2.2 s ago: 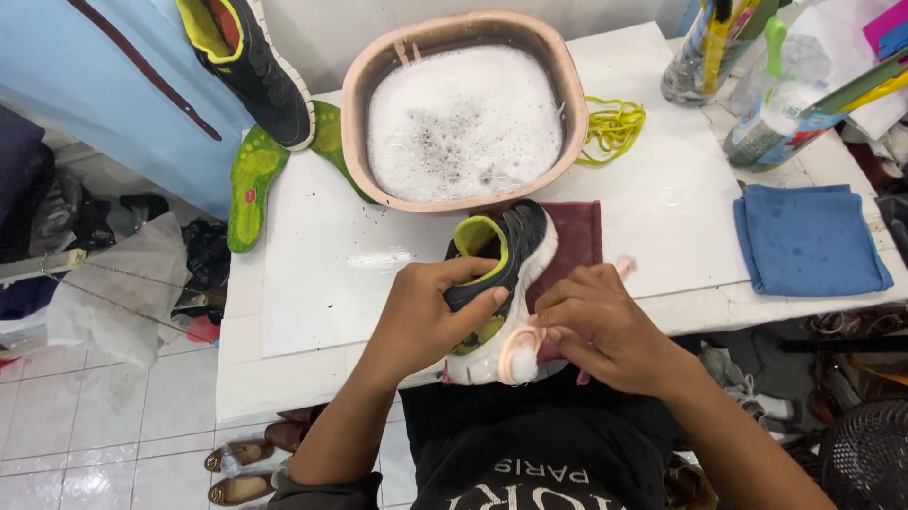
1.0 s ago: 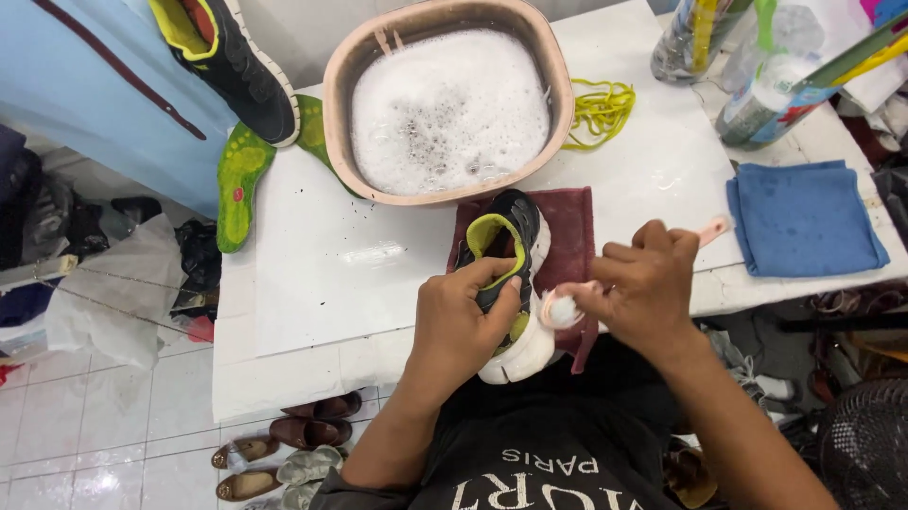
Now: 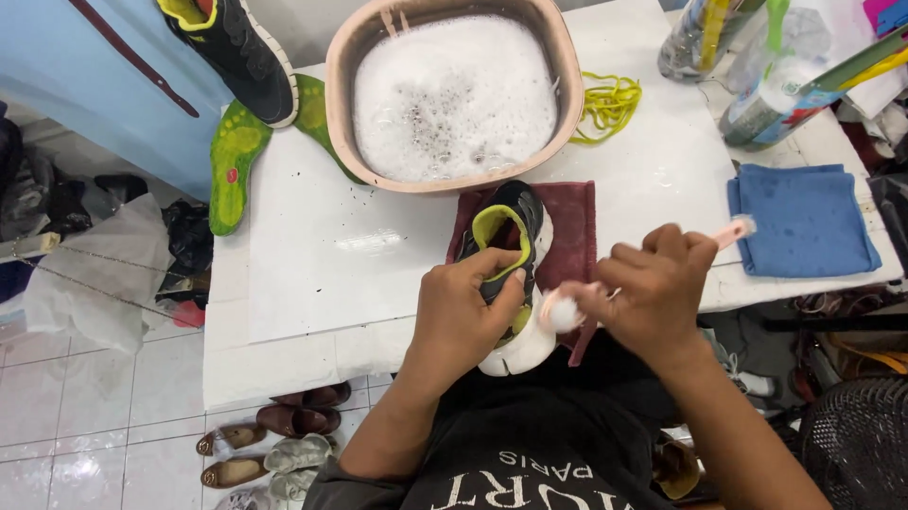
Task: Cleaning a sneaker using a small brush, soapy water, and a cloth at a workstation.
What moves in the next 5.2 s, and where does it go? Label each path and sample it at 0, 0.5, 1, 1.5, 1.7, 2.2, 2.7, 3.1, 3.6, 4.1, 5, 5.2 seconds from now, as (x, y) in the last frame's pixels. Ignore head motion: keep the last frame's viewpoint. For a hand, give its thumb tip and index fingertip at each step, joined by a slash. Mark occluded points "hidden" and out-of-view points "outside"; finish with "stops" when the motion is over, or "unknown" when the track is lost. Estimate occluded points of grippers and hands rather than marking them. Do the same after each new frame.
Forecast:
black and lime sneaker with white sole: (508, 278) (498, 274) (511, 278) (483, 270) (487, 262) (486, 265) (484, 268) (484, 259) (482, 250) (480, 261) (477, 268) (473, 269)
small pink long-handled brush: (641, 271) (640, 274) (708, 178) (655, 206) (652, 207) (656, 201) (651, 211) (670, 193) (687, 195) (682, 204) (648, 210) (624, 233)
left hand: (516, 273)/(522, 262) (513, 267)/(494, 201) (539, 277)/(522, 259) (536, 278)/(515, 281) (544, 273)/(523, 271) (540, 272)/(519, 271) (544, 275)/(522, 270) (548, 270)/(528, 265) (557, 201)/(559, 192) (564, 217)/(564, 207) (555, 218)/(551, 215) (555, 220)/(552, 215)
right hand: (552, 301)/(601, 311) (599, 259)/(621, 286) (592, 223)/(649, 225) (563, 263)/(618, 254) (565, 266)/(614, 254) (567, 260)/(621, 245) (572, 255)/(624, 243) (581, 258)/(628, 245) (587, 218)/(641, 219) (595, 220)/(635, 224) (588, 226)/(616, 232) (572, 238)/(604, 245)

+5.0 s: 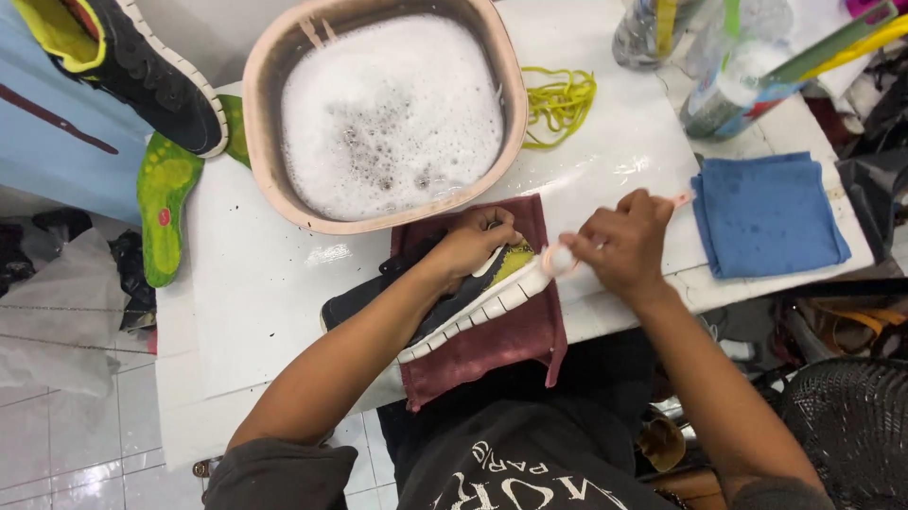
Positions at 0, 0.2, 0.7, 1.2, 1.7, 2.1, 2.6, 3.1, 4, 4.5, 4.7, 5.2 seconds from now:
small pink long-handled brush: (614, 231) (590, 257) (608, 242) (606, 254) (619, 241) (614, 257) (579, 280) (710, 214) (522, 120) (512, 75) (549, 91) outside
left hand: (519, 238)/(515, 234) (520, 242)/(517, 235) (521, 243)/(516, 237) (520, 244)/(515, 238) (521, 241)/(517, 236) (519, 239)/(515, 234) (530, 240)/(526, 217) (497, 247)/(470, 267) (498, 233)/(496, 244) (495, 232)/(484, 226) (493, 226)/(490, 227) (500, 238)/(489, 217)
right hand: (552, 252)/(583, 252) (536, 267)/(571, 267) (556, 252)/(584, 256) (551, 265)/(581, 266) (564, 245)/(593, 250) (557, 252)/(589, 268) (507, 285)/(551, 284) (639, 185)/(675, 209) (479, 131)/(488, 126) (464, 85)/(483, 89) (511, 91)/(516, 83) (840, 8)/(848, 2)

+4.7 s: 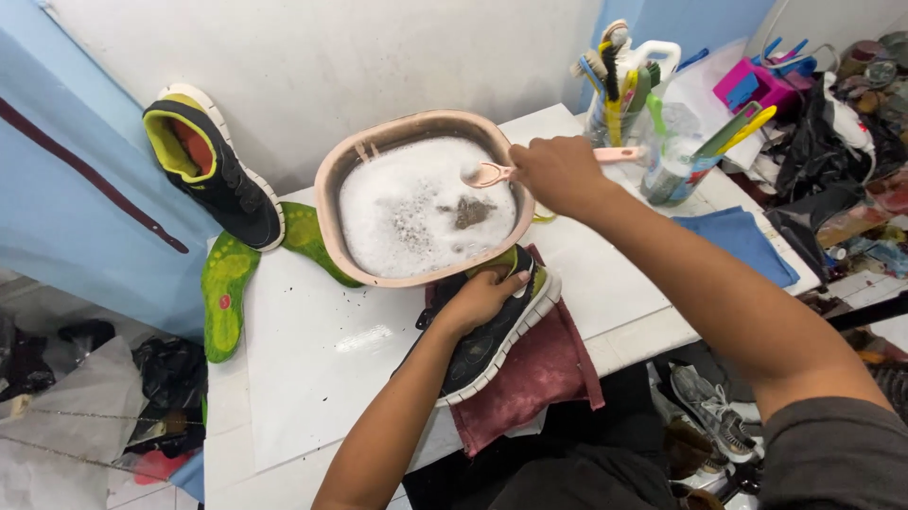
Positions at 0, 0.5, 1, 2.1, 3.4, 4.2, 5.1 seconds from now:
small pink long-handled brush: (553, 164) (772, 81) (733, 118) (719, 159) (601, 248) (611, 240) (616, 242)
left hand: (522, 268)/(515, 275) (533, 271)/(515, 265) (529, 259)/(512, 260) (518, 259)/(516, 254) (520, 263)/(518, 266) stops
right hand: (526, 167)/(528, 161) (730, 104)/(734, 101) (732, 108)/(736, 116) (688, 154)/(710, 162) (554, 272)/(589, 266) (557, 268)/(594, 254) (568, 268)/(596, 255)

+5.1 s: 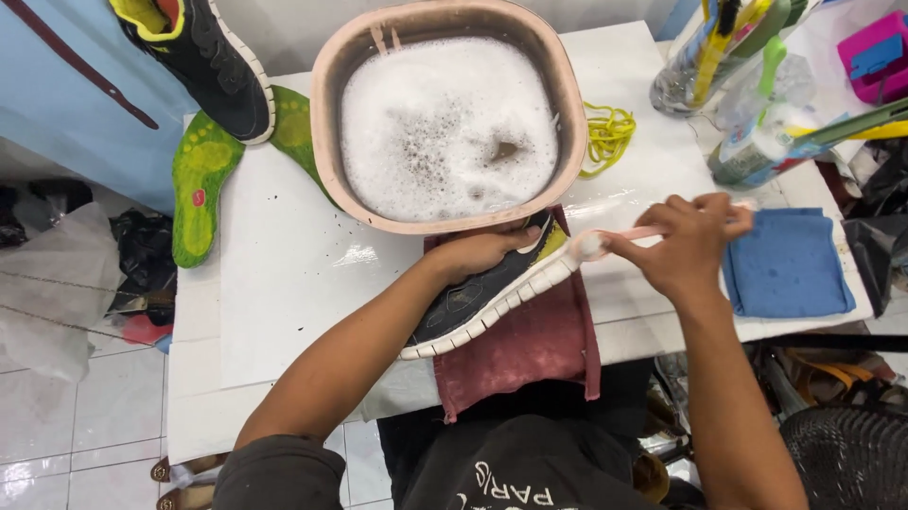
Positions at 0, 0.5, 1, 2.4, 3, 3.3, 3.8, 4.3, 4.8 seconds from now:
small pink long-handled brush: (661, 232) (539, 294) (548, 297) (505, 344) (674, 262) (652, 249) (597, 262) (648, 239) (597, 275)
right hand: (594, 249)/(632, 241) (492, 318)/(539, 294) (477, 330)/(535, 311) (443, 354)/(497, 342) (588, 261)/(644, 266) (578, 266)/(630, 256) (553, 272)/(604, 261) (580, 260)/(627, 249) (535, 292)/(566, 279)

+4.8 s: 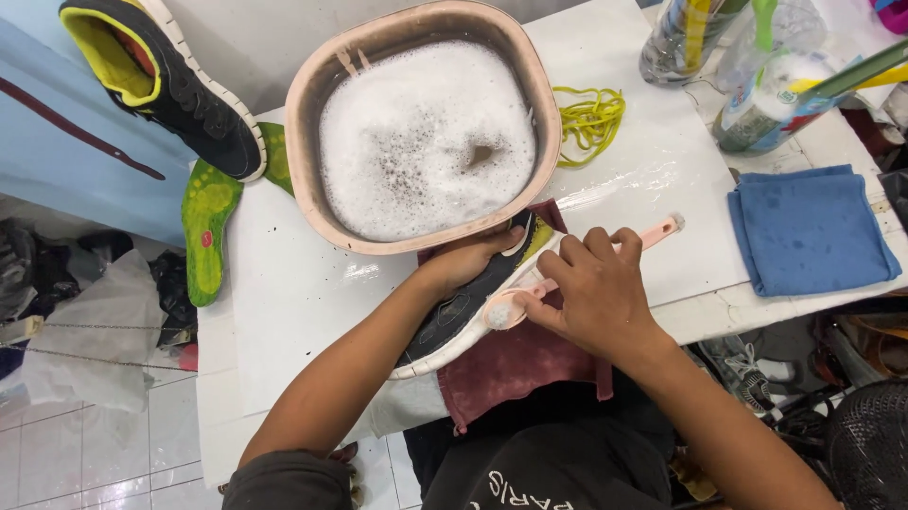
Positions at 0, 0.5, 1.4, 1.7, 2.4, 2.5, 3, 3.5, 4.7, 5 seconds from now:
black and lime sneaker with white sole: (472, 300) (470, 297) (469, 300) (466, 302) (478, 304) (480, 294) (475, 298) (474, 299) (485, 281) (478, 278)
small pink long-handled brush: (582, 269) (565, 273) (576, 254) (580, 254) (620, 239) (659, 214) (607, 239) (545, 288) (492, 330) (473, 333)
left hand: (531, 220)/(528, 233) (530, 222)/(527, 235) (530, 223)/(524, 239) (533, 225)/(529, 239) (532, 223)/(523, 225) (524, 227)/(520, 220) (532, 230)/(525, 236) (532, 226)/(528, 226) (518, 225)/(518, 215) (516, 222)/(521, 216)
right hand: (518, 294)/(551, 276) (516, 287)/(564, 261) (523, 283)/(568, 256) (527, 281)/(569, 253) (549, 267)/(596, 247) (569, 253)/(618, 238) (540, 273)/(585, 251) (486, 314)/(540, 290) (414, 363)/(471, 340) (396, 368)/(447, 342)

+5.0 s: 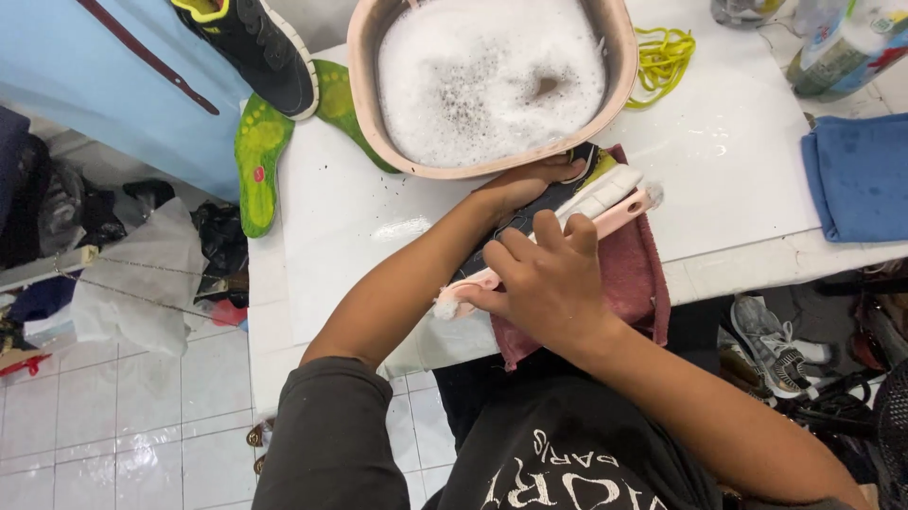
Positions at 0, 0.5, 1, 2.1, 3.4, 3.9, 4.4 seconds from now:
black and lime sneaker with white sole: (532, 220) (534, 226) (531, 231) (520, 226) (546, 226) (664, 229) (504, 270)
small pink long-handled brush: (546, 251) (683, 204) (779, 164) (655, 199) (730, 204) (792, 240) (703, 254)
left hand: (580, 157)/(579, 158) (581, 154)/(582, 159) (568, 156)/(562, 163) (572, 157)/(560, 168) (607, 164)/(591, 164) (670, 225)/(648, 216) (475, 331)/(475, 296)
right hand: (465, 284)/(518, 260) (576, 225)/(644, 212) (655, 168)/(729, 167) (590, 219)/(646, 200) (645, 211)/(699, 208) (767, 222)/(777, 239) (701, 265)/(698, 241)

